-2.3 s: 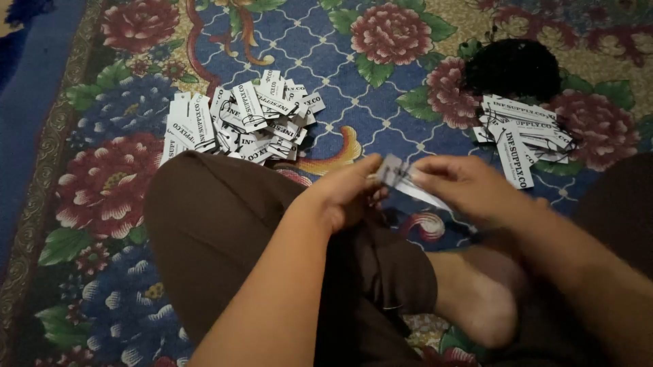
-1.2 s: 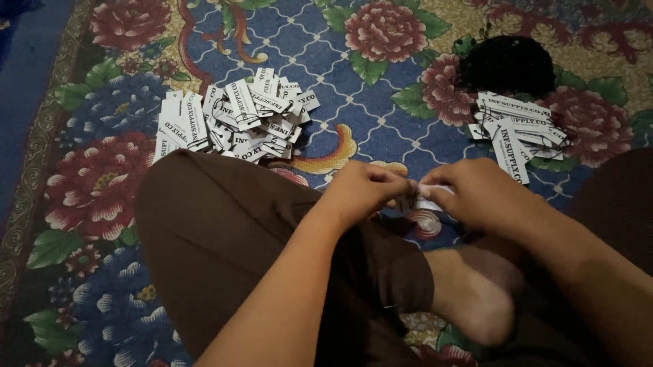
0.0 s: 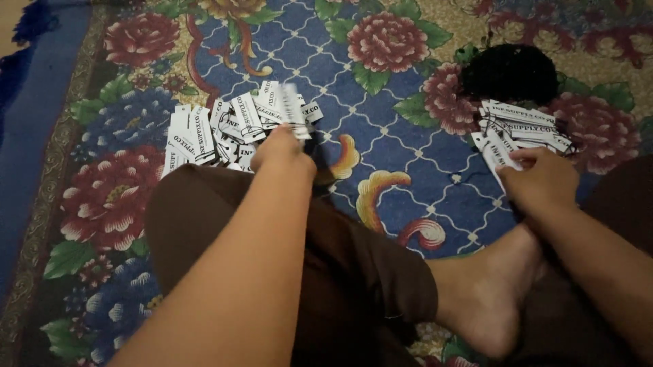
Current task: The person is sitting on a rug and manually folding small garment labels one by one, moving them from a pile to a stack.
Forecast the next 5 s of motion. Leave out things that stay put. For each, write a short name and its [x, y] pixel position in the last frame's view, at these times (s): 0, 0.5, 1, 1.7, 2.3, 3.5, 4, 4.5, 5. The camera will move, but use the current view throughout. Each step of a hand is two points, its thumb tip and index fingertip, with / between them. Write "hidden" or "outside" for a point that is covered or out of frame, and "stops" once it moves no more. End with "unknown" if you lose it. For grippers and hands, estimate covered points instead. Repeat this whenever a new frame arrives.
white garment label with black string: [294, 111] [245, 110] [241, 112] [241, 112] [241, 112] [241, 112] hidden hidden hidden
white garment label with black string: [499, 161] [487, 151] [419, 153] [415, 212] [425, 179] [421, 200] [264, 92] [245, 111] [241, 112]
white garment label with black string: hidden hidden [506, 148] [506, 148] [506, 148] [506, 148] [503, 147] [502, 146] [456, 135]
left hand: [280, 129]/[282, 131] [245, 117]/[244, 139] [410, 154]/[394, 147] [399, 181]/[397, 176] [390, 172]/[387, 169] [409, 178]/[400, 186] [241, 116]/[241, 111] [233, 129]/[222, 131] [374, 134]/[366, 131]
right hand: [504, 172]/[516, 163] [502, 153]/[500, 147] [431, 154]/[431, 143] [419, 206]/[415, 200] [436, 176]/[424, 158] [430, 194]/[418, 186] [491, 152]/[495, 140] [493, 173]/[518, 155] [469, 172]/[481, 135]

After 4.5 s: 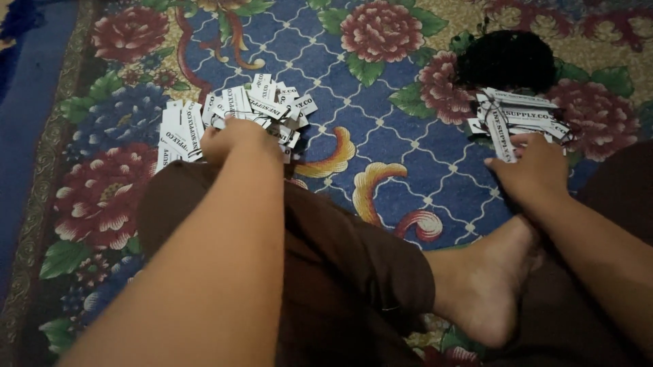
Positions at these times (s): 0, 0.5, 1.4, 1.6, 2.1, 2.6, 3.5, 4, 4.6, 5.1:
white garment label with black string: [500, 137] [452, 127] [396, 178] [393, 174] [393, 188] [405, 193] [394, 190] [405, 195] [407, 202] [400, 198]
left hand: [226, 124]/[215, 127] [368, 127]/[360, 124] [377, 156]/[381, 160] [374, 155]/[378, 160] [380, 164]/[381, 160] [387, 167]/[388, 166] [376, 166]/[381, 163] [388, 168]/[389, 162] [391, 171]/[388, 161] [389, 168]/[393, 156]
right hand: [491, 165]/[517, 145] [466, 164]/[478, 125] [438, 166]/[436, 153] [415, 169]/[417, 158] [391, 173]/[388, 165] [408, 177]/[404, 173] [445, 196]/[447, 189] [407, 175]/[397, 171] [405, 169]/[393, 167] [407, 150]/[397, 158]

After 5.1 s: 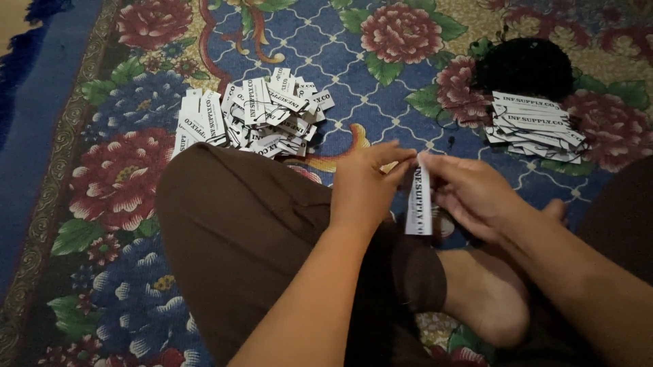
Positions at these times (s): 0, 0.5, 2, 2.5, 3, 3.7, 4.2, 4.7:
white garment label with black string: [419, 196] [447, 174] [448, 182] [451, 234] [464, 171] [443, 202] [447, 192] [435, 197]
left hand: [408, 166]/[413, 155] [315, 127]/[318, 123] [412, 176]/[421, 177] [408, 189]/[411, 183] [414, 177]/[414, 174] [415, 187]/[413, 184] [407, 179]/[412, 182] [409, 186]/[406, 184]
right hand: [426, 150]/[415, 158] [469, 146]/[458, 143] [452, 165]/[438, 147] [433, 223]/[431, 186] [462, 153]/[449, 143] [433, 189]/[443, 178] [437, 178]/[441, 175] [429, 190]/[442, 179]

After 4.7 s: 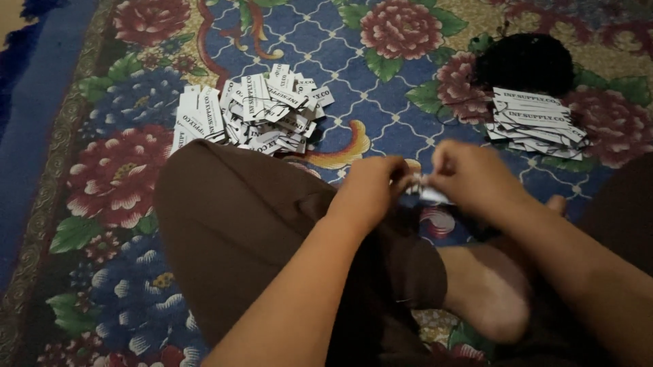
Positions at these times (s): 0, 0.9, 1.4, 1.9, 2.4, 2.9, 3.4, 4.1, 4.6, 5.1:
white garment label with black string: [435, 194] [425, 213] [426, 190] [414, 171] [264, 103] [261, 97] [262, 90] stops
white garment label with black string: [527, 98] [527, 98] [527, 98] [527, 98] [527, 98] [527, 98] [515, 98] [519, 103] [468, 131] [485, 154]
left hand: [409, 183]/[405, 181] [405, 200]/[402, 195] [405, 166]/[400, 168] [389, 154]/[384, 143] [291, 155]/[291, 146] [255, 119]/[269, 118] [271, 97]/[263, 112] [331, 99]/[318, 100] [457, 138]/[447, 127] [427, 157]/[432, 160]
right hand: [428, 187]/[441, 176] [425, 213]/[426, 197] [414, 176]/[422, 151] [424, 159]/[440, 115] [484, 160]/[499, 137] [512, 155]/[522, 143] [525, 109]/[516, 95] [513, 106]/[516, 101] [467, 123]/[467, 118] [488, 140]/[481, 134]

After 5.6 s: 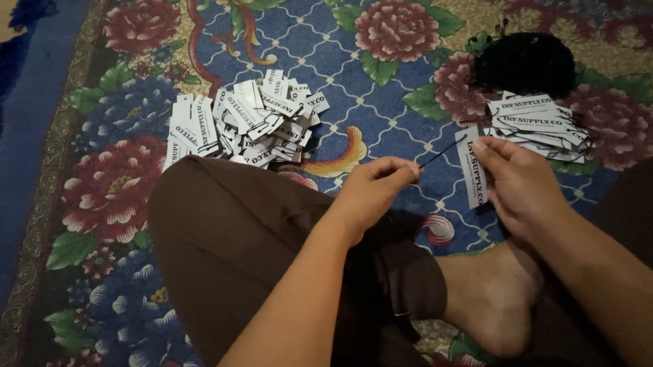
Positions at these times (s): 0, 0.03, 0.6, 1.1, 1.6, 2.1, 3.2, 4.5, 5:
white garment label with black string: [472, 167] [472, 167] [472, 169] [475, 166] [483, 164] [485, 162] [473, 176] [420, 213] [452, 182]
left hand: [413, 174]/[420, 175] [413, 174]/[420, 176] [403, 165]/[410, 166] [387, 157]/[403, 155] [398, 166]/[401, 154] [386, 165]/[389, 156] [379, 148]/[389, 145] [418, 174]/[416, 172] [415, 173]/[412, 169]
right hand: [482, 149]/[474, 141] [481, 149]/[474, 140] [481, 151]/[472, 142] [484, 147]/[476, 139] [488, 146]/[486, 138] [493, 144]/[488, 135] [483, 154]/[473, 156] [412, 207]/[407, 198] [446, 164]/[446, 154]

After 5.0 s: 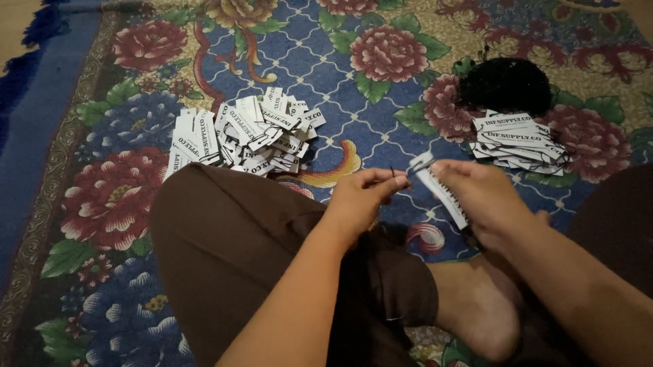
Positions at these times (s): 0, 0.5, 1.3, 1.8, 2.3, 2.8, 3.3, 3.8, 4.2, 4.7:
white garment label with black string: [440, 191] [434, 218] [431, 213] [428, 216] [425, 216] [421, 216] [423, 214] [425, 215] [425, 220] [428, 215]
left hand: [406, 182]/[403, 179] [408, 202]/[409, 193] [407, 200]/[407, 195] [403, 196]/[406, 191] [401, 193]/[400, 191] [400, 187]/[401, 185] [399, 192]/[400, 189] [400, 193]/[401, 190] [401, 197]/[399, 199] [403, 193]/[403, 188]
right hand: [434, 175]/[434, 166] [425, 211]/[420, 203] [421, 198]/[417, 194] [418, 197]/[415, 189] [411, 198]/[409, 191] [410, 200]/[404, 188] [412, 198]/[408, 185] [416, 200]/[410, 187] [411, 202]/[405, 192] [420, 200]/[411, 189]

